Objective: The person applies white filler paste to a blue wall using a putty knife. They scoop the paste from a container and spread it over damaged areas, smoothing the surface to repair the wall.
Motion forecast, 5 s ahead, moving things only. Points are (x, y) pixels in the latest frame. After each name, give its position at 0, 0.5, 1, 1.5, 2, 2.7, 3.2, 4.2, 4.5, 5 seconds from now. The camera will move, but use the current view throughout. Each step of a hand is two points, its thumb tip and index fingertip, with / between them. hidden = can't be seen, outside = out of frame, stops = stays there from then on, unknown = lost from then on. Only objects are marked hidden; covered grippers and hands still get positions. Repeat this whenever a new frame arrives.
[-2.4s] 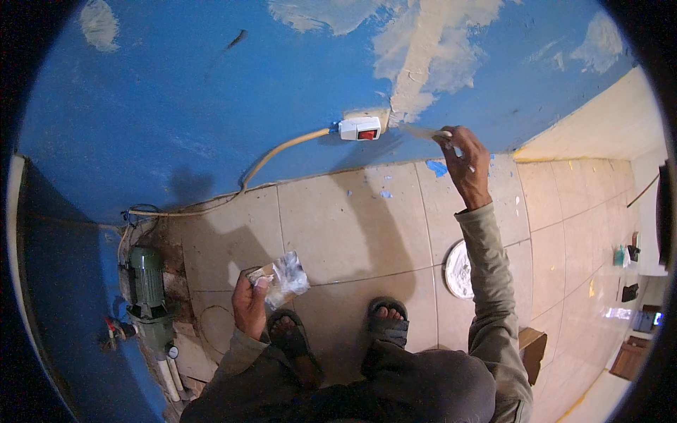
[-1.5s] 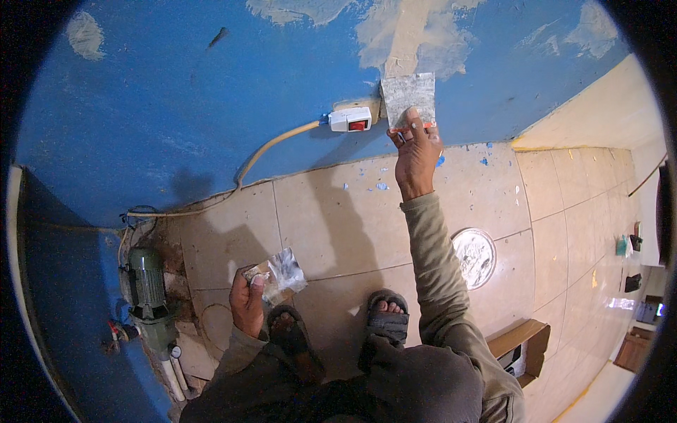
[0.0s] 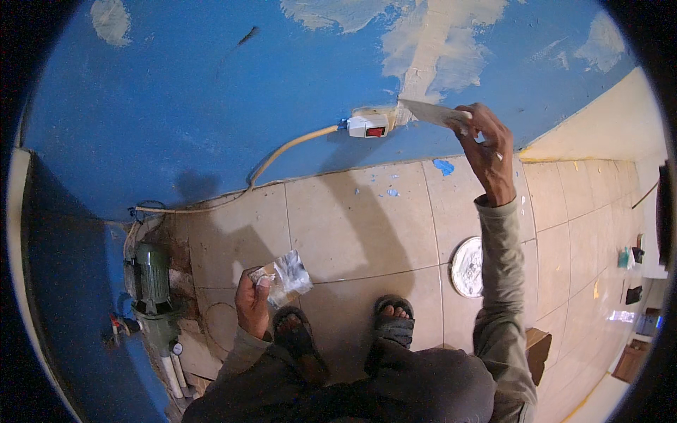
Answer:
metal putty knife with red grip: (436, 114) (412, 107) (421, 74) (411, 190) (395, 212) (438, 135) (491, 95) (416, 115) (447, 147) (459, 81)
wide paste-stained metal scraper: (284, 278) (285, 279) (287, 279) (300, 267) (285, 249) (309, 278) (311, 283) (305, 283) stops
left hand: (264, 279)/(266, 271) (265, 279)/(269, 274) (270, 278)/(272, 274) (268, 258)/(278, 252) (250, 240)/(260, 231) (292, 280)/(291, 269) (296, 284)/(297, 276) (287, 284)/(290, 278) stops
right hand: (451, 124)/(456, 113) (432, 113)/(435, 103) (446, 79)/(447, 67) (429, 183)/(429, 167) (405, 230)/(414, 221) (460, 147)/(474, 154) (506, 103)/(511, 111) (422, 123)/(423, 127) (455, 160)/(458, 163) (479, 87)/(481, 91)

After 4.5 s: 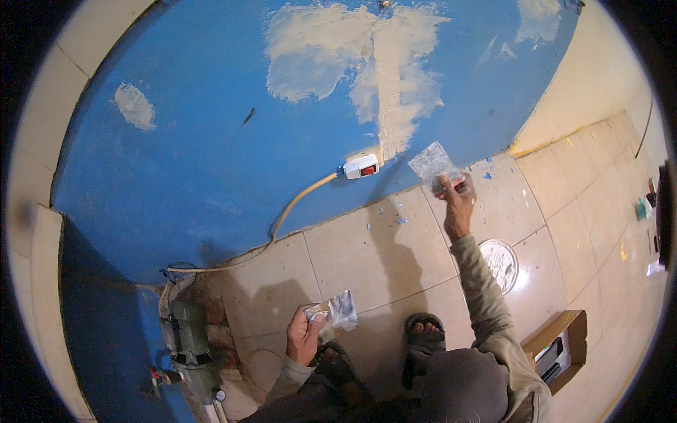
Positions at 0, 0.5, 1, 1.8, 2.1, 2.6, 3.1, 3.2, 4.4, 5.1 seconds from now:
metal putty knife with red grip: (436, 167) (428, 107) (435, 174) (350, 289) (398, 242) (496, 139) (373, 148) (374, 144) (329, 133) (354, 137)
wide paste-stained metal scraper: (334, 312) (331, 313) (337, 312) (358, 326) (314, 298) (265, 198) (230, 212) (226, 213) (263, 281) (269, 290)
left hand: (319, 315)/(321, 309) (316, 316)/(319, 311) (320, 311)/(322, 308) (339, 316)/(351, 312) (293, 296)/(301, 289) (249, 203)/(256, 192) (213, 212)/(221, 202) (210, 215)/(217, 204) (244, 281)/(247, 276) (252, 290)/(254, 283)
right hand: (445, 177)/(449, 179) (446, 106)/(450, 109) (450, 192)/(442, 179) (360, 311)/(360, 286) (417, 243)/(392, 240) (509, 124)/(483, 144) (363, 136)/(383, 149) (367, 128)/(386, 144) (304, 130)/(340, 140) (334, 130)/(359, 143)

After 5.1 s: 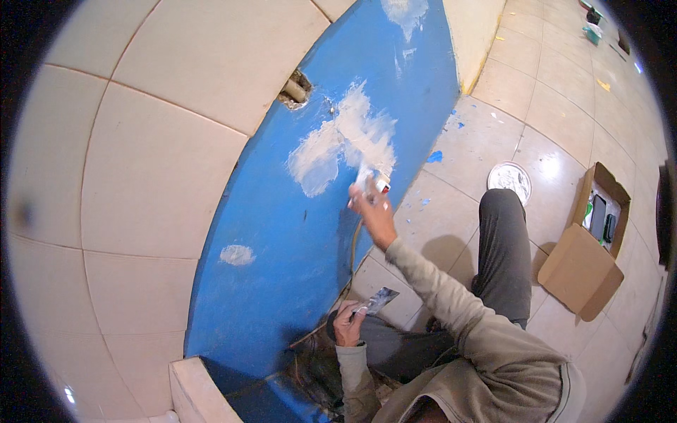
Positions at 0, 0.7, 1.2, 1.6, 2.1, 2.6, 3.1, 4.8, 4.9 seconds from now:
metal putty knife with red grip: (363, 181) (367, 149) (348, 196) (392, 216) (435, 170) (395, 158) (408, 135) (398, 133) (397, 138)
wide paste-stained metal scraper: (376, 302) (378, 306) (377, 308) (370, 277) (376, 263) (374, 322) (382, 330) (388, 330) (388, 330)
left hand: (365, 309)/(363, 305) (367, 313)/(366, 310) (366, 315)/(363, 311) (348, 275)/(355, 263) (356, 260)/(357, 252) (356, 322)/(351, 316) (366, 331)/(362, 325) (372, 332)/(368, 325) (372, 332)/(368, 324)
right hand: (351, 188)/(367, 180) (358, 159)/(379, 150) (341, 215)/(359, 188) (414, 235)/(392, 213) (454, 177)/(429, 169) (412, 153)/(394, 162) (422, 132)/(406, 138) (401, 154)/(398, 130) (399, 156)/(396, 133)

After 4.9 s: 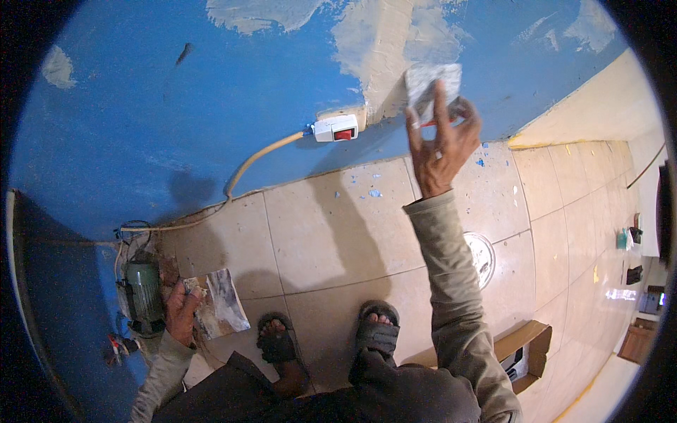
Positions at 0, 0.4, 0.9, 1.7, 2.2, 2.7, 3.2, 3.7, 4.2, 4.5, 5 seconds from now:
metal putty knife with red grip: (432, 93) (423, 145) (409, 143) (401, 116) (422, 97) (407, 126) (392, 119) (397, 142) (390, 145) (390, 120) (398, 142)
left hand: (196, 292)/(200, 276) (195, 294)/(199, 279) (197, 295)/(199, 284) (201, 298)/(204, 288) stops
right hand: (408, 115)/(439, 85) (407, 161)/(429, 135) (397, 163)/(415, 134) (383, 138)/(409, 107) (394, 119)/(438, 89) (392, 149)/(415, 120) (371, 139)/(395, 115) (377, 161)/(401, 134) (376, 165)/(396, 138) (372, 141)/(395, 116) (400, 163)/(399, 138)

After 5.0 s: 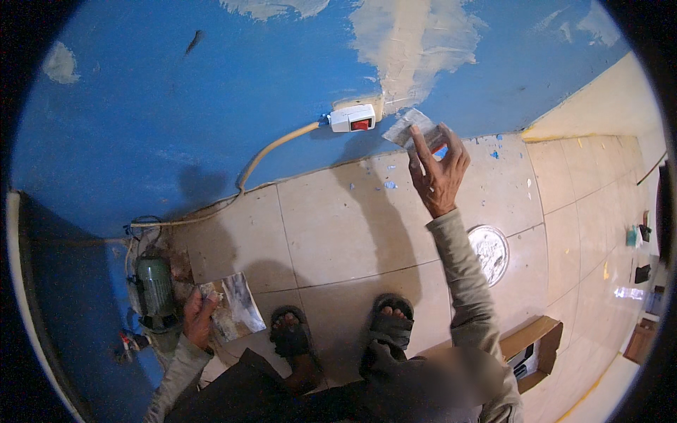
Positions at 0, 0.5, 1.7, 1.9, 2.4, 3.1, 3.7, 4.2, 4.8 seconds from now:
metal putty knife with red grip: (414, 132) (413, 113) (405, 109) (444, 112) (414, 106) (447, 104) (428, 91) (425, 86) (433, 84)
right hand: (416, 154)/(415, 128) (432, 137)/(409, 116) (421, 133)/(403, 110) (451, 136)/(441, 109) (434, 129)/(415, 105) (454, 127)/(444, 101) (442, 118)/(428, 90) (439, 113)/(424, 85) (447, 113)/(433, 82)

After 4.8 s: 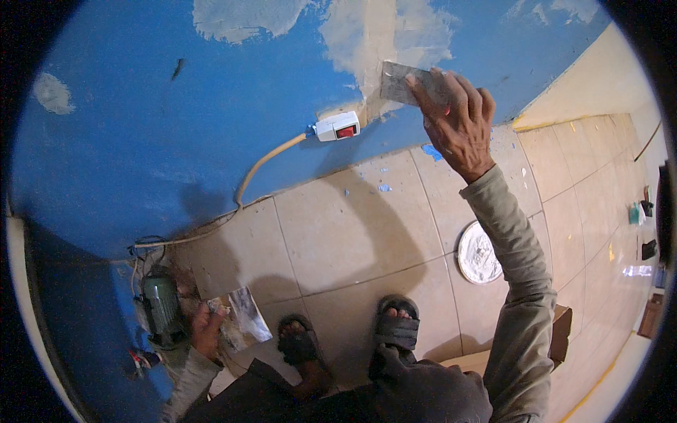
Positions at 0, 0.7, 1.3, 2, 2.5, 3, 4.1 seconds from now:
metal putty knife with red grip: (413, 86) (425, 81) (399, 72) (408, 91) (434, 52) (464, 32) (412, 210)
wide paste-stained metal scraper: (241, 319) (241, 319) (240, 323) (240, 320) (238, 323) (240, 320) (327, 249)
left hand: (222, 310)/(223, 300) (222, 310)/(225, 301) (222, 313)/(223, 304) (221, 310)/(223, 302) (220, 314)/(222, 307) (219, 313)/(222, 304) (300, 233)/(306, 228)
right hand: (430, 112)/(412, 84) (419, 116)/(436, 71) (422, 97)/(395, 72) (424, 115)/(407, 88) (446, 80)/(429, 50) (442, 55)/(475, 19) (424, 234)/(401, 224)

